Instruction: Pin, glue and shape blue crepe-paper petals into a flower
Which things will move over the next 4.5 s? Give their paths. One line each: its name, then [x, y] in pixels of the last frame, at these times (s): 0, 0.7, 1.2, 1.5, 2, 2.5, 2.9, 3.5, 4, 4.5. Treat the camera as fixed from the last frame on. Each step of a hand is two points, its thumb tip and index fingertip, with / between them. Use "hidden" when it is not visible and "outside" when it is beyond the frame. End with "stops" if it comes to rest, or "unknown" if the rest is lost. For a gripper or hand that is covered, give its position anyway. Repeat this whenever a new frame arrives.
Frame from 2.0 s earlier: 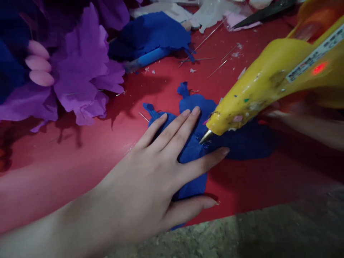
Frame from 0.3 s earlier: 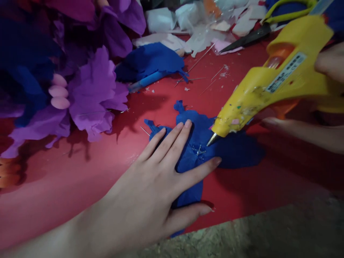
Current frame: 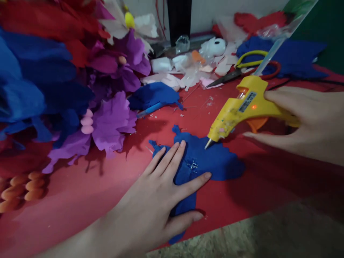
yellow hot glue gun: [252, 106] [260, 85] [258, 88] [267, 94] stops
pinned blue crepe-paper petals: [195, 167] [201, 170] [191, 169] [193, 172] [196, 165] [232, 140] [241, 127] [232, 155] [236, 147] [231, 160]
left hand: [198, 213]/[211, 176] [182, 204]/[199, 180] [159, 151]/[159, 147] [159, 153]/[154, 159] [162, 155]/[153, 142] [186, 162]/[173, 150] [168, 146]/[172, 150] [182, 162]/[188, 169] [173, 154]/[179, 161] [169, 146]/[180, 160]
right hand: [255, 135]/[252, 100] [253, 99]/[269, 92] [247, 112]/[247, 105] [226, 145]/[222, 140] [239, 131]/[226, 122] [265, 123]/[234, 125] [262, 106]/[253, 115] [241, 136]/[241, 142] [243, 125]/[244, 134] [237, 136]/[242, 144]

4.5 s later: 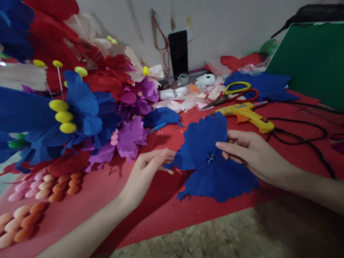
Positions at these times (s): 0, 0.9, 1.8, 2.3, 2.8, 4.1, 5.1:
pinned blue crepe-paper petals: [210, 161] [203, 167] [203, 168] [201, 166] [199, 167] [199, 168] [198, 165]
left hand: [169, 151]/[177, 161] [185, 165]/[177, 179] [188, 168]/[186, 176] [184, 162]/[185, 169] [193, 173]/[190, 174] [194, 174]/[192, 167] [193, 168]/[190, 161]
right hand: [213, 145]/[222, 151] [208, 164]/[213, 166] [212, 166]/[208, 169] [204, 168]/[211, 169] [204, 169]/[204, 168] [202, 168]/[200, 169] [204, 165]/[201, 167]

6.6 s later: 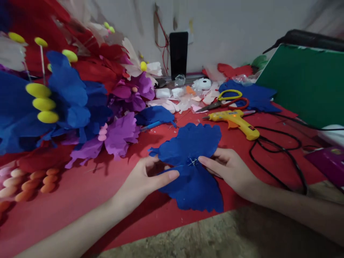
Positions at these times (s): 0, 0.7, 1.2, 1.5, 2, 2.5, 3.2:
pinned blue crepe-paper petals: [192, 163] [188, 160] [186, 164] [186, 165] [187, 165] [188, 164] [185, 152]
left hand: [182, 171]/[182, 162] [174, 159]/[173, 164] [174, 160]/[174, 169] [175, 159]/[175, 168] [173, 161]/[172, 174] [169, 154]/[168, 172] [168, 157]/[166, 177]
right hand: [193, 165]/[197, 165] [196, 163]/[203, 162] [196, 168]/[188, 165] [196, 168]/[191, 158] [197, 167]/[192, 160] [197, 168]/[212, 173] [211, 159]/[213, 163]

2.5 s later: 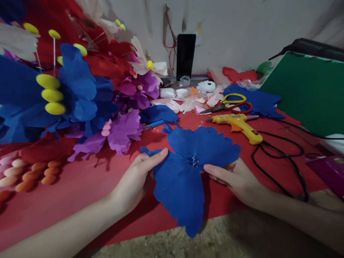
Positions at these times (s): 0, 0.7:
pinned blue crepe-paper petals: [192, 163] [190, 151]
right hand: [200, 168]/[215, 174] [215, 159]/[217, 164]

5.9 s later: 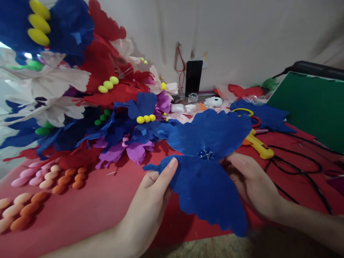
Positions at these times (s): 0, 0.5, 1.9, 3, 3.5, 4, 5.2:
pinned blue crepe-paper petals: [205, 156] [213, 161] [201, 164] [199, 166] [201, 176] [207, 184] [200, 167]
left hand: [181, 160]/[183, 192] [182, 160]/[189, 181] [188, 167]/[189, 160] [184, 162]/[178, 158] [178, 172]/[191, 163] unknown
right hand: [222, 157]/[229, 181] [217, 165]/[243, 187] [206, 167]/[203, 171] [206, 169]/[201, 173] [219, 174]/[207, 170] [223, 182]/[202, 172] [203, 175]/[200, 181]

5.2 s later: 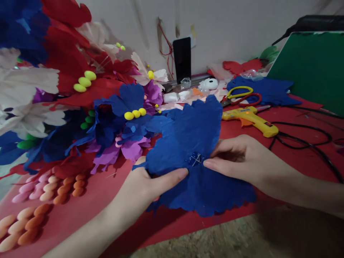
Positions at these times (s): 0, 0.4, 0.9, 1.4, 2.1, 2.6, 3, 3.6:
pinned blue crepe-paper petals: [196, 159] [198, 164] [198, 163] [201, 165] [202, 165] [200, 162] [189, 153] [192, 155]
left hand: [189, 170]/[191, 161] [194, 172]/[194, 161] [192, 169]/[191, 161] [191, 173]/[193, 161] [193, 174]/[193, 173] [189, 170]/[192, 162] [183, 159]/[178, 144] [179, 168]/[179, 164]
right hand: [200, 167]/[198, 174] [200, 175]/[194, 172] [198, 181]/[181, 160] [197, 177]/[181, 162] [196, 181]/[181, 161] [198, 181]/[185, 158] [203, 179]/[206, 156] [204, 172]/[213, 171]

